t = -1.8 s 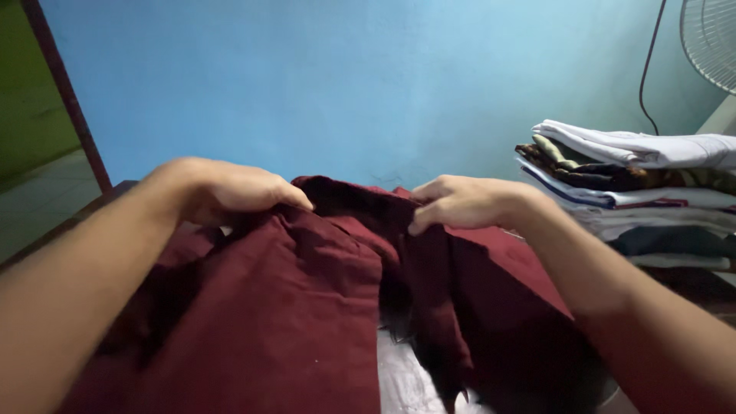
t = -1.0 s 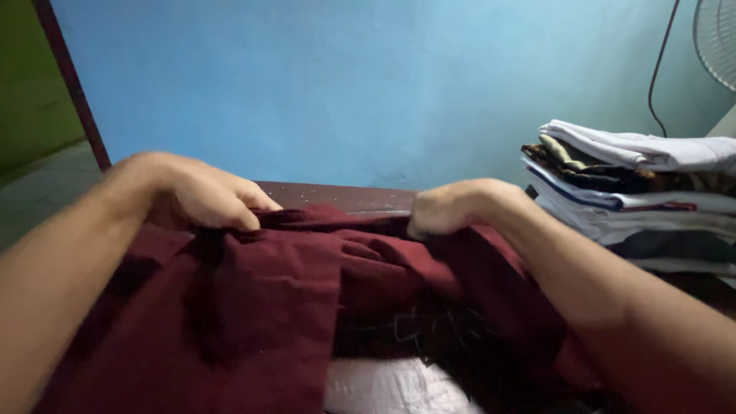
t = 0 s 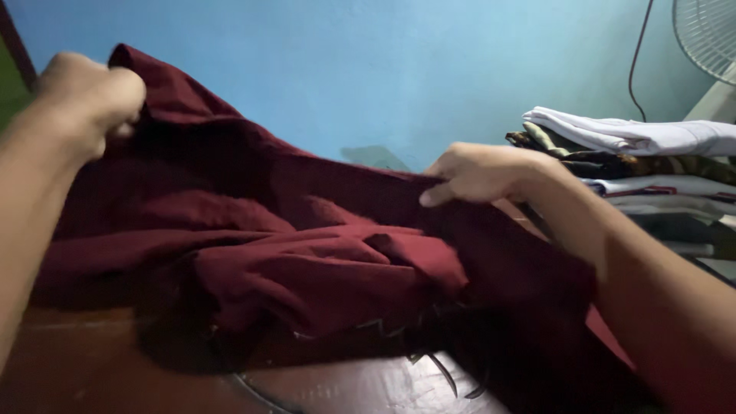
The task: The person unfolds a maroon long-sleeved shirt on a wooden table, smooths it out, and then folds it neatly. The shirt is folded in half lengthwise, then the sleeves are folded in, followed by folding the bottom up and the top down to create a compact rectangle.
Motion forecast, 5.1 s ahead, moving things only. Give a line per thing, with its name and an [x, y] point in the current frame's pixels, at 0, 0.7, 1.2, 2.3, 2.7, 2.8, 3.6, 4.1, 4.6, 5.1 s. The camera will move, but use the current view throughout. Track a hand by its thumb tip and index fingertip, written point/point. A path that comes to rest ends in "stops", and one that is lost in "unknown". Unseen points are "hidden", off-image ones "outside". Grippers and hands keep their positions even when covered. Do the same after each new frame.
maroon button-up shirt: [311, 236] [342, 225] [320, 230] [309, 226] [313, 225] [314, 223] [309, 212] [313, 227] [313, 227] [308, 188]
left hand: [120, 87]/[128, 92] [237, 151]/[170, 80] [280, 218]/[263, 188] [163, 216]/[148, 205] [180, 197]/[155, 190] [189, 188]/[180, 184] [112, 188]/[125, 169] [151, 173]/[175, 160] [175, 145]/[215, 146] [36, 114]/[55, 128]
right hand: [424, 208]/[424, 201] [500, 165]/[519, 151] [430, 209]/[444, 204] [332, 220]/[335, 218] [335, 220]/[339, 219] [333, 218]/[342, 218] [353, 178]/[350, 193] [347, 210]/[343, 225] [348, 212]/[345, 221] [369, 162]/[368, 176]

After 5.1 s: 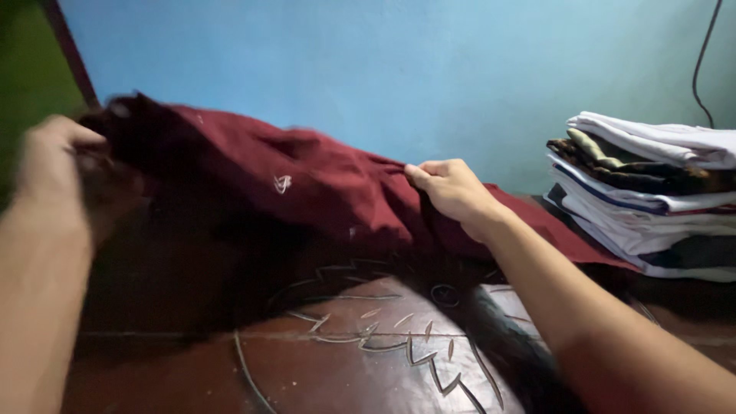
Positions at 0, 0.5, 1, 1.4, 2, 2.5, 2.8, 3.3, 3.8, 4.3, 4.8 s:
maroon button-up shirt: [345, 195] [363, 219] [356, 235] [330, 242] [362, 242] [367, 237] [362, 227] [367, 234] [369, 225] [360, 230] [352, 240]
left hand: [98, 122]/[113, 135] [216, 195]/[176, 166] [228, 218]/[239, 214] [140, 213]/[105, 180] [347, 224]/[342, 228] [348, 213]/[336, 165] [335, 264]/[328, 235] [295, 283]/[290, 270] [325, 168]/[331, 185] [295, 242]/[320, 228] [338, 199]/[344, 203]
right hand: [408, 170]/[405, 184] [412, 181]/[411, 198] [395, 272]/[397, 212] [464, 222]/[451, 207] [460, 205]/[463, 202] [424, 235]/[425, 211] [444, 187]/[440, 195] [489, 163]/[485, 161] [473, 213]/[510, 254] [552, 158]/[524, 151] [439, 239]/[435, 205]

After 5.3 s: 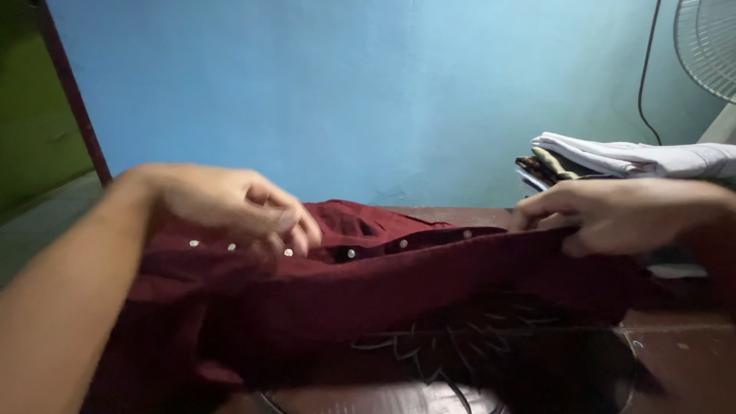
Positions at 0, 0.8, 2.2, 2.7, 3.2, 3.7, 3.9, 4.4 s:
maroon button-up shirt: [339, 282] [346, 271] [353, 287] [329, 279] [327, 290] [337, 287] [335, 289] [325, 306]
left hand: [298, 218]/[305, 239] [347, 230]/[324, 207] [325, 208]/[317, 185] [213, 194]/[218, 178] [177, 197]/[178, 215] [255, 211]/[242, 198] [249, 215]/[239, 197] [212, 237]/[205, 215]
right hand: [569, 258]/[520, 240] [615, 320]/[580, 306] [459, 217]/[459, 210] [421, 227]/[434, 205] [437, 229]/[444, 208] [438, 221]/[454, 204] [442, 219]/[455, 203] [477, 241]/[488, 230]

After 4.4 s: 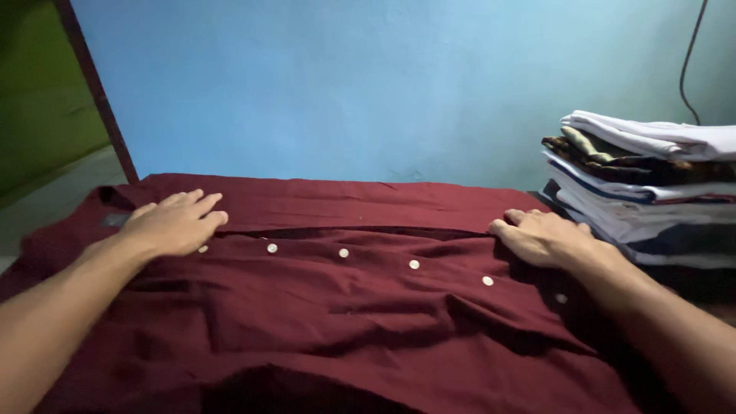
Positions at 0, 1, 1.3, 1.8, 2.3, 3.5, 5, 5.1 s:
maroon button-up shirt: [333, 290] [315, 310] [316, 300] [332, 297] [333, 280] stops
left hand: [220, 217]/[213, 194] [160, 265]/[139, 254] [139, 226]/[132, 220] [243, 253]/[244, 205] [292, 238]/[274, 205] [257, 222]/[262, 202] [171, 176]/[169, 178] [171, 181]/[170, 181]
right hand: [495, 227]/[508, 216] [553, 308]/[560, 290] [582, 255]/[571, 244] [570, 248]/[571, 232] [490, 242]/[505, 212] [511, 226]/[513, 197] [563, 212]/[552, 200] [563, 213]/[552, 202]

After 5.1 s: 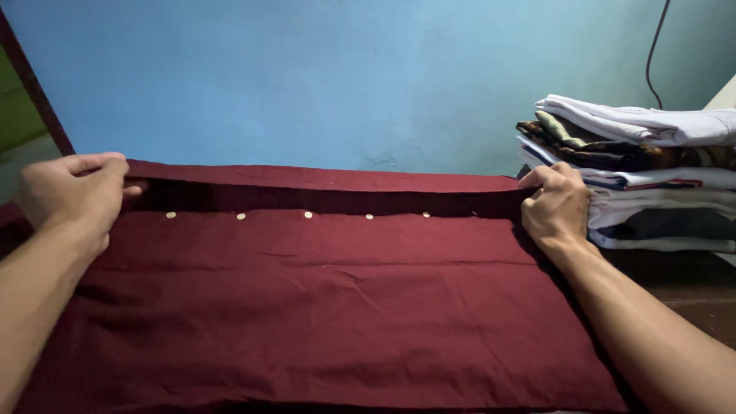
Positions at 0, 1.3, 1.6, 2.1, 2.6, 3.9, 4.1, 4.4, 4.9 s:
maroon button-up shirt: [305, 270] [305, 265] [305, 260] [304, 262] [304, 259] [273, 254] [277, 255] [251, 265] [253, 269]
left hand: [114, 165]/[114, 166] [231, 203]/[212, 179] [234, 201]/[210, 177] [231, 200]/[207, 177] [232, 199]/[209, 174] outside outside outside outside
right hand: [536, 198]/[525, 187] [451, 208]/[473, 190] [452, 207]/[474, 189] [453, 207]/[475, 189] [449, 206]/[471, 187] [105, 371]/[121, 328] outside/[62, 374] outside/[64, 383] [67, 346]/[80, 357]

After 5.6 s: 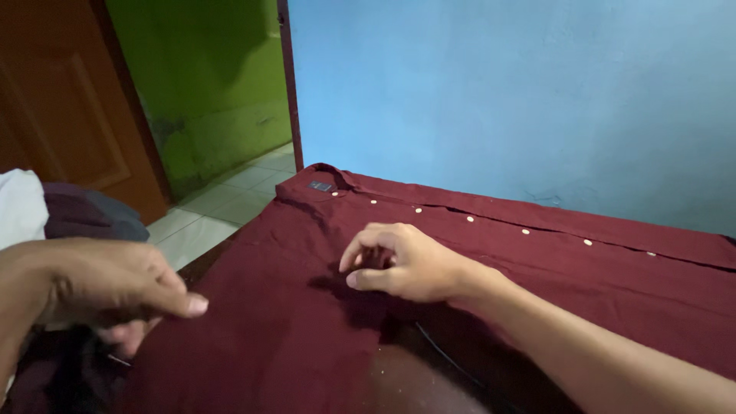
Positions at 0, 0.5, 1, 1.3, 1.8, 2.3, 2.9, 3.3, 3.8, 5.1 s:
maroon button-up shirt: [460, 265] [445, 264] [470, 273] [472, 268] [473, 276] [473, 283] [472, 284] [472, 283] [473, 282] [466, 284]
left hand: [204, 298]/[158, 314] [340, 205]/[326, 186] [428, 214]/[408, 190] [430, 210]/[410, 187] [423, 219]/[407, 194] [416, 225]/[401, 204] [342, 195]/[329, 182] [346, 182]/[349, 180] [340, 177]/[340, 185] [308, 173]/[288, 181]
right hand: [350, 286]/[347, 274] [479, 234]/[492, 210] [623, 257]/[657, 238] [621, 250]/[652, 230] [630, 260]/[660, 239] [677, 260]/[694, 265] outside outside outside [694, 248]/[704, 238]

